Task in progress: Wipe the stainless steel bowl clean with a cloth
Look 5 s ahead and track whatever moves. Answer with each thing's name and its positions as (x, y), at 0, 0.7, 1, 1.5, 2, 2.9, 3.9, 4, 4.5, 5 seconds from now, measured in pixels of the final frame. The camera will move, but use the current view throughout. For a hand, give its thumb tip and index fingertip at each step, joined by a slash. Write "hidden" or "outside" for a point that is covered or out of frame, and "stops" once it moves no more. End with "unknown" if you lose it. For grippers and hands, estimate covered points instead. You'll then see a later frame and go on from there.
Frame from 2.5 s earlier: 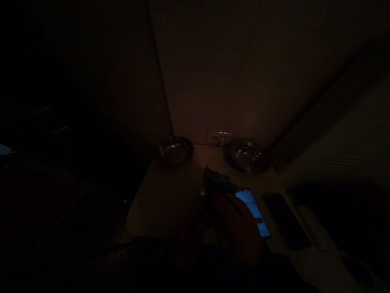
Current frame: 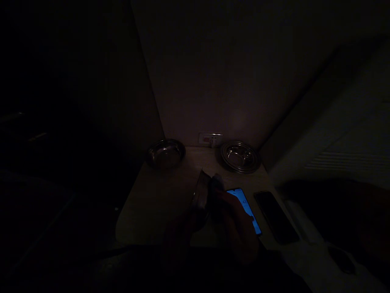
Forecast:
small stainless steel bowl: (201, 198) (199, 189) (197, 188) (200, 185) (196, 197) (195, 195) (199, 194) (197, 194) (202, 191) (201, 186)
blue-green cloth: (216, 192) (210, 187) (209, 184) (208, 187) (212, 192) hidden (213, 199) (212, 196) (213, 194) (210, 191)
left hand: (195, 213)/(199, 213) (196, 211)/(196, 204) (198, 210)/(201, 211) (195, 207)/(195, 201) (190, 213)/(187, 208) (186, 218)/(185, 210) (189, 214)/(187, 210) (190, 214)/(189, 210) (195, 212)/(194, 207) (195, 211)/(194, 202)
right hand: (225, 209)/(216, 195) (206, 219)/(194, 206) (205, 215)/(194, 204) (202, 222)/(192, 210) (222, 195)/(213, 186) unknown

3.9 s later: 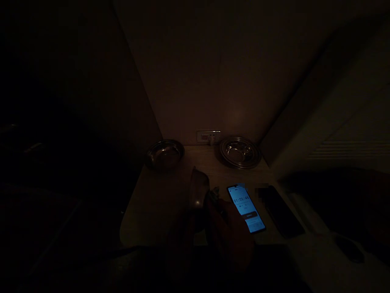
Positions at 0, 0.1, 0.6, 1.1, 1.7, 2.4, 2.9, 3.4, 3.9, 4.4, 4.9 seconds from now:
small stainless steel bowl: (199, 194) (197, 193) (201, 190) (201, 185) (198, 187) (196, 186) (198, 186) (196, 185) (197, 192) (198, 192) (200, 187)
blue-green cloth: (213, 198) (211, 195) (212, 192) (209, 190) (207, 193) (206, 187) (208, 182) (203, 191) (207, 202) (210, 200) (207, 186)
left hand: (190, 214)/(189, 210) (191, 214)/(190, 210) (195, 212)/(195, 207) (196, 210)/(195, 201) (194, 210)/(192, 202) (192, 214)/(193, 209) (195, 214)/(196, 205) (194, 214)/(195, 203) (191, 215)/(193, 207) (192, 223)/(189, 214) (192, 212)/(193, 207)
right hand: (212, 216)/(204, 198) (214, 212)/(206, 194) (213, 207)/(204, 193) (209, 202)/(200, 194) (207, 204)/(198, 196) (205, 211)/(197, 201) (208, 211)/(197, 201) (200, 214)/(189, 208) (209, 206)/(205, 195) (209, 222)/(202, 209) (209, 201)/(199, 190)

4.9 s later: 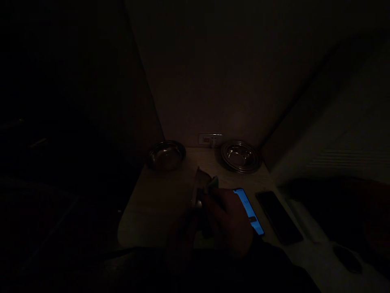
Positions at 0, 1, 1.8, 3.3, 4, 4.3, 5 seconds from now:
blue-green cloth: (208, 188) (210, 188) (209, 191) (209, 187) (210, 190) (210, 178) (207, 186)
right hand: (209, 203)/(201, 192) (210, 203)/(202, 194) (202, 208)/(193, 202) (201, 212)/(196, 207) (205, 195)/(199, 186) (202, 196)/(196, 189) (201, 206)/(192, 198)

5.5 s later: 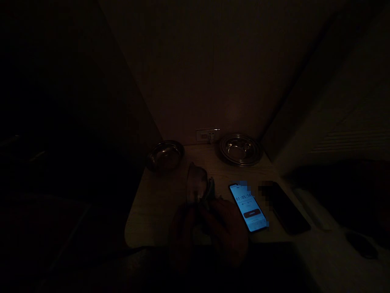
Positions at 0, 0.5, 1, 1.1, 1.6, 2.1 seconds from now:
left hand: (191, 208)/(193, 207) (191, 208)/(192, 205) (194, 213)/(193, 206) (196, 212)/(195, 203) (199, 213)/(198, 202) (200, 214)/(199, 204)
right hand: (208, 214)/(205, 203) (209, 213)/(204, 203) (210, 214)/(199, 206) (210, 213)/(199, 203) (209, 211)/(197, 200) (213, 213)/(201, 200)

